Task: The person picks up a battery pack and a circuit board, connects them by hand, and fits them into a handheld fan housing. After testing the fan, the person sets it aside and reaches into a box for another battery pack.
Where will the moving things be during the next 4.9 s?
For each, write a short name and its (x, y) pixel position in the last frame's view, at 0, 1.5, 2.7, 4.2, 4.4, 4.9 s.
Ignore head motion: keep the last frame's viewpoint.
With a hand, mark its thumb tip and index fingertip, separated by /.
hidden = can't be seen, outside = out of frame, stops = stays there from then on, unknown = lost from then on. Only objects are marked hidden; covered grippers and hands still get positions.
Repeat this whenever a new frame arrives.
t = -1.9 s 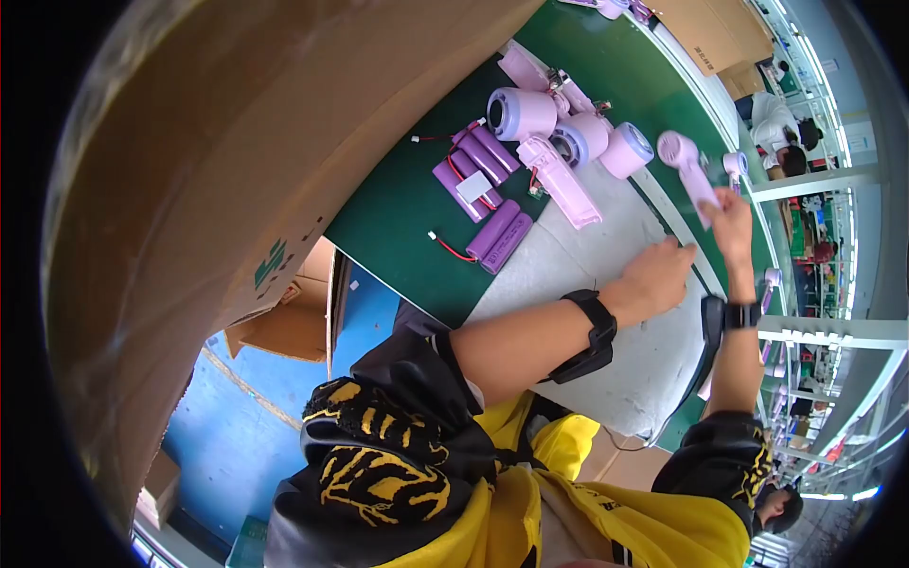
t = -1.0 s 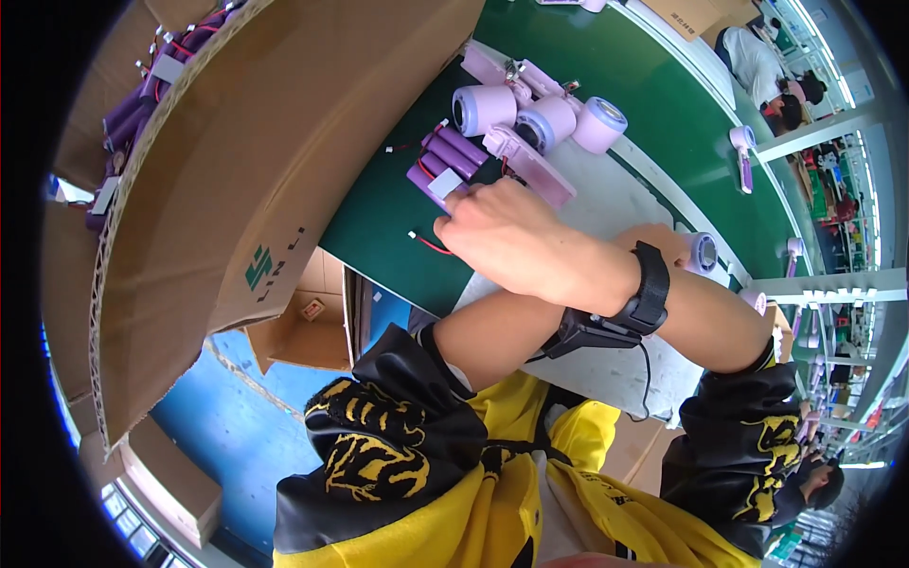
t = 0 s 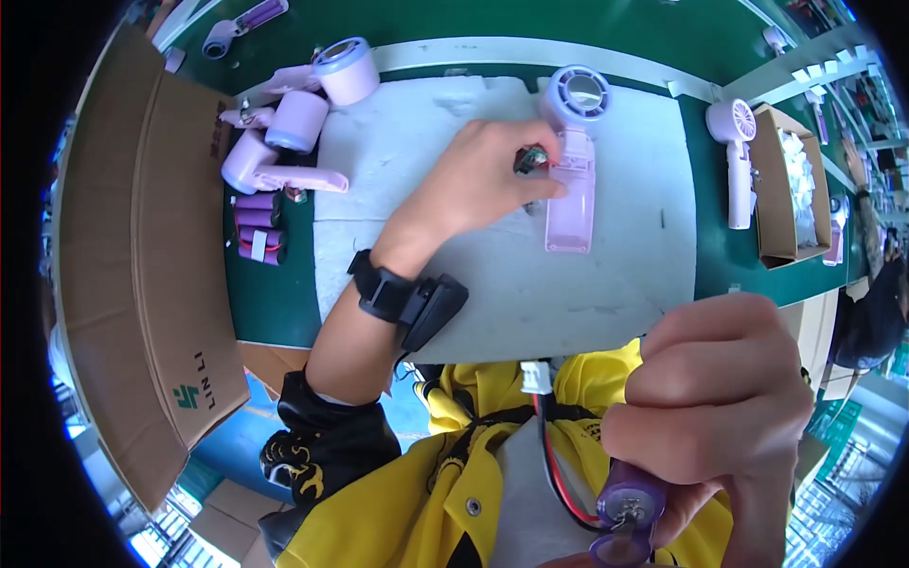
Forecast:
purple battery pack: (629, 511) (592, 213) (678, 310) (599, 207) (589, 205) (585, 203)
small green circuit board: (530, 159) (539, 179) (513, 173) (528, 179) (529, 174) (527, 164)
left hand: (555, 191)/(552, 163) (542, 201)/(553, 175) (508, 195)/(530, 178) (533, 202)/(548, 179) (531, 204)/(549, 172) (532, 192)/(536, 155)
right hand: outside/(618, 432) (569, 192)/(574, 174) (630, 255)/(645, 216) (571, 196)/(570, 183) (567, 203)/(563, 191) (566, 200)/(558, 186)

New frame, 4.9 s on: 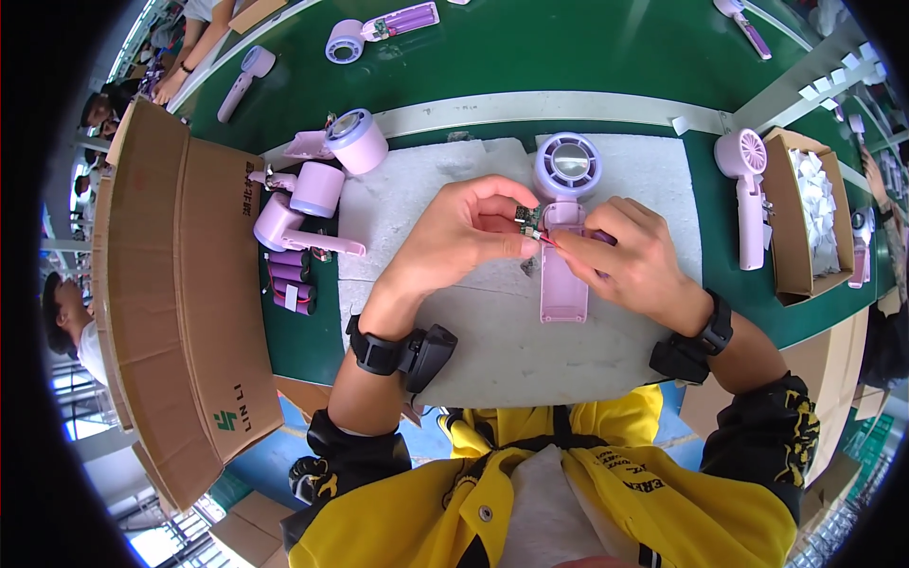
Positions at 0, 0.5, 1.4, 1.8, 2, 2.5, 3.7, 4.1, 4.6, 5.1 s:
pink handheld fan housing: (565, 219) (565, 219) (565, 219) (572, 219) (573, 220) (569, 221) (565, 221) (564, 220) (540, 204) (541, 203)
small green circuit board: (528, 220) (525, 219) (558, 226) (571, 223) (577, 223) (563, 219) (559, 229) (562, 233) (537, 214) (540, 216)
left hand: (534, 248)/(538, 210) (532, 249)/(530, 211) (539, 239)/(555, 208) (540, 242)/(560, 215) (546, 242)/(564, 215) (548, 242)/(557, 208) (547, 248)/(562, 211) (547, 235)/(572, 224) (518, 229)/(551, 205) (518, 233)/(551, 205)
right hand: (571, 250)/(560, 240) (571, 246)/(560, 233) (565, 242)/(568, 213) (569, 240)/(576, 208) (573, 240)/(573, 205) (568, 231)/(570, 202) (574, 238)/(579, 222) (577, 248)/(584, 219) (611, 234)/(602, 207) (611, 250)/(612, 238)

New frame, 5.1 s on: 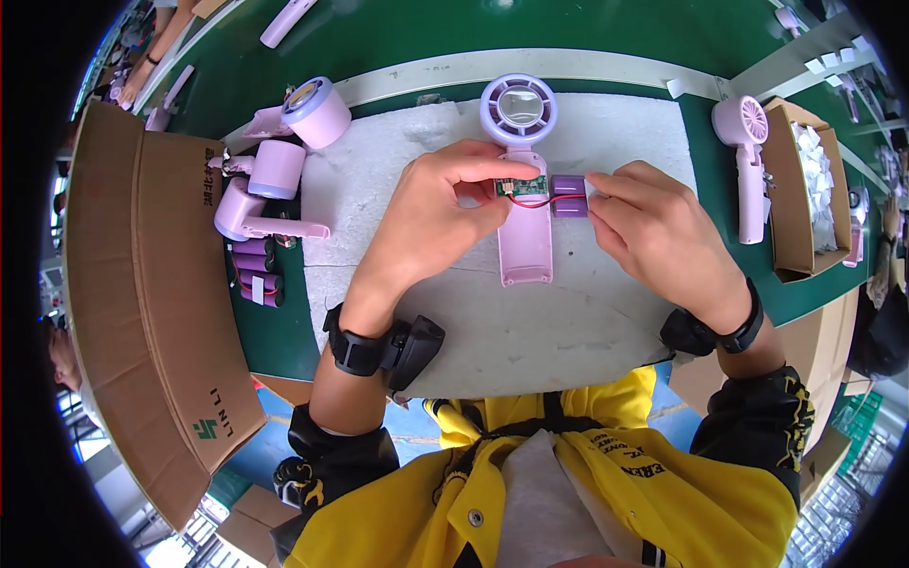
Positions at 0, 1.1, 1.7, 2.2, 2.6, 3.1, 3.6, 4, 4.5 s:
pink handheld fan housing: (523, 172) (546, 162) (546, 162) (537, 170) (522, 176) (529, 179) (532, 177) (535, 177) (540, 173)
purple battery pack: (582, 196) (603, 178) (600, 187) (611, 238) (593, 247) (572, 249) (543, 247) (548, 240) (551, 238)
small green circuit board: (521, 186) (540, 176) (538, 176) (531, 184) (523, 190) (538, 194) stops
left hand: (498, 205)/(533, 174) (525, 194)/(550, 162) (526, 196)/(548, 162) (519, 209)/(544, 170) (513, 209)/(535, 170) (519, 205)/(539, 171) (514, 204)/(541, 173) (514, 205)/(544, 172) (528, 210)/(543, 164)
right hand: (601, 221)/(602, 208) (641, 191)/(635, 174) (598, 219)/(586, 180) (601, 239)/(570, 196) (626, 316)/(547, 204) (589, 309)/(550, 213) (553, 289)/(541, 216) (554, 284)/(550, 235) (549, 281)/(556, 226)

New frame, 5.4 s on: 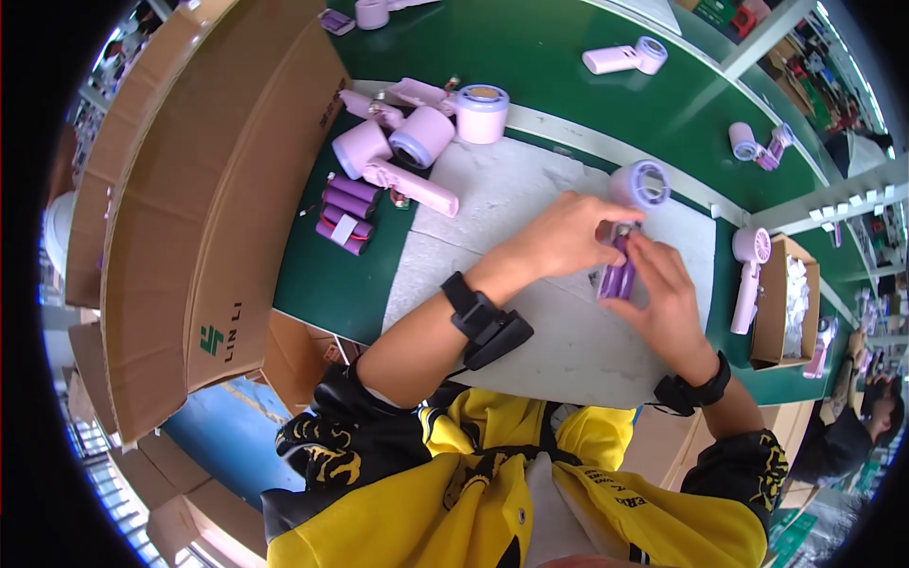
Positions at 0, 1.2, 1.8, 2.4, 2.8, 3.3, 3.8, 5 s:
pink handheld fan housing: (628, 227) (744, 131) stops
purple battery pack: (618, 273) (740, 139) stops
pink handheld fan housing with battery: (386, 9) (386, 9) (482, 22) (636, 240) (629, 244) stops
small green circuit board: hidden hidden hidden (603, 244) (593, 248) (601, 263) (609, 247) (617, 254)
left hand: (617, 262)/(640, 218) (639, 232)/(635, 214) (639, 211)/(627, 183) (607, 259)/(620, 244) (585, 253)/(605, 243) (576, 252)/(602, 249) (600, 263)/(625, 242) (590, 259)/(601, 239)
right hand: (610, 305)/(626, 245) (532, 35)/(527, 20) (541, 34)/(548, 37) (634, 267)/(637, 250) (610, 269)/(619, 256) (613, 277)/(619, 266) (615, 274)/(621, 261) (627, 260)/(623, 245)

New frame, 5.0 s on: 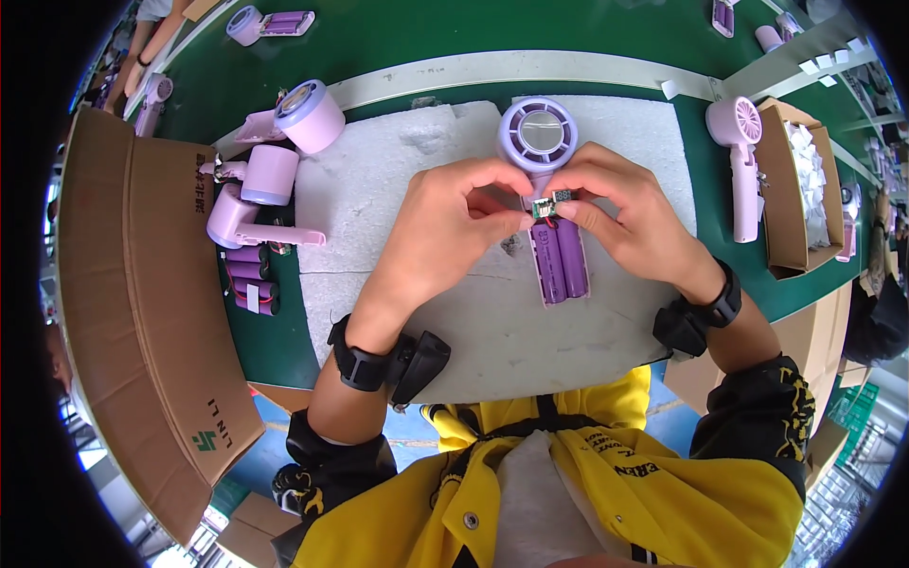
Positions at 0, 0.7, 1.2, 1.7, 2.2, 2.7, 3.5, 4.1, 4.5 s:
left hand: (520, 221)/(525, 193) (528, 224)/(542, 192) (528, 226)/(542, 193) (533, 220)/(543, 199) (532, 217)/(541, 201) (533, 217)/(545, 200) stops

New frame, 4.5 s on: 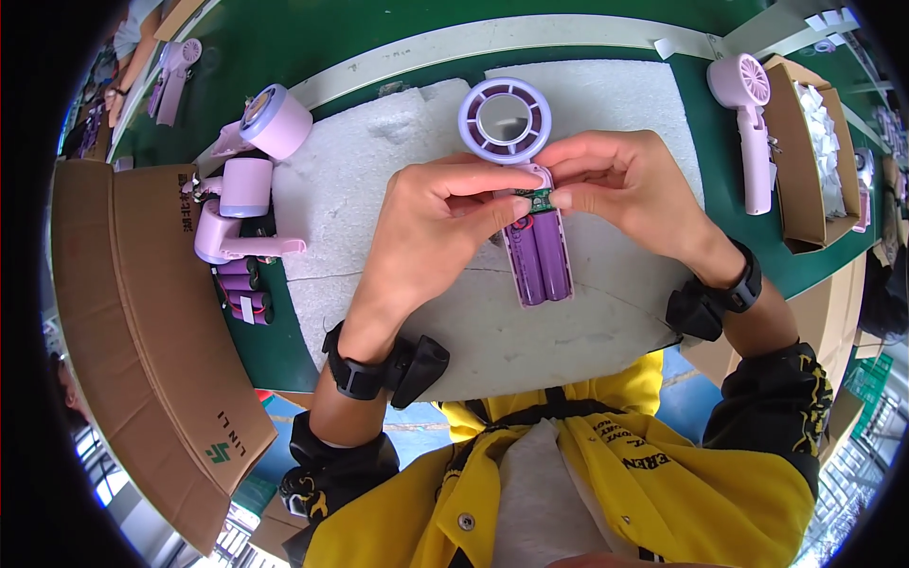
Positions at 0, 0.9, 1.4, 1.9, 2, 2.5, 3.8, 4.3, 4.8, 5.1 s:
pink handheld fan housing with battery: (523, 187) (562, 183) outside hidden hidden hidden hidden hidden hidden hidden
small green circuit board: (534, 200) (572, 192) hidden hidden hidden hidden hidden hidden hidden hidden
pink handheld fan housing: (172, 78) (172, 78) (172, 78) (172, 78) (172, 78) (240, 43) (516, 223) (537, 214) (531, 196) (540, 175)
purple battery pack: (249, 307) (249, 307) (249, 307) (249, 307) (249, 307) (249, 307) (299, 334) (493, 118) (596, 210) (574, 226)
left hand: (518, 205)/(538, 176) (551, 189)/(570, 171) (566, 148)/(579, 122) (580, 120)/(573, 100) (556, 105)/(535, 90) (555, 90)/(516, 66) (594, 176)/(587, 152) (583, 199)/(579, 172) (528, 211)/(533, 185) (502, 217)/(519, 197)
right hand: (557, 204)/(535, 166) (577, 286)/(566, 225) (637, 25)/outside outside (296, 14)/(266, 16) outside (336, 316)/(300, 306) (570, 81)/(527, 29) (565, 200)/(577, 189) (546, 204)/(547, 196)

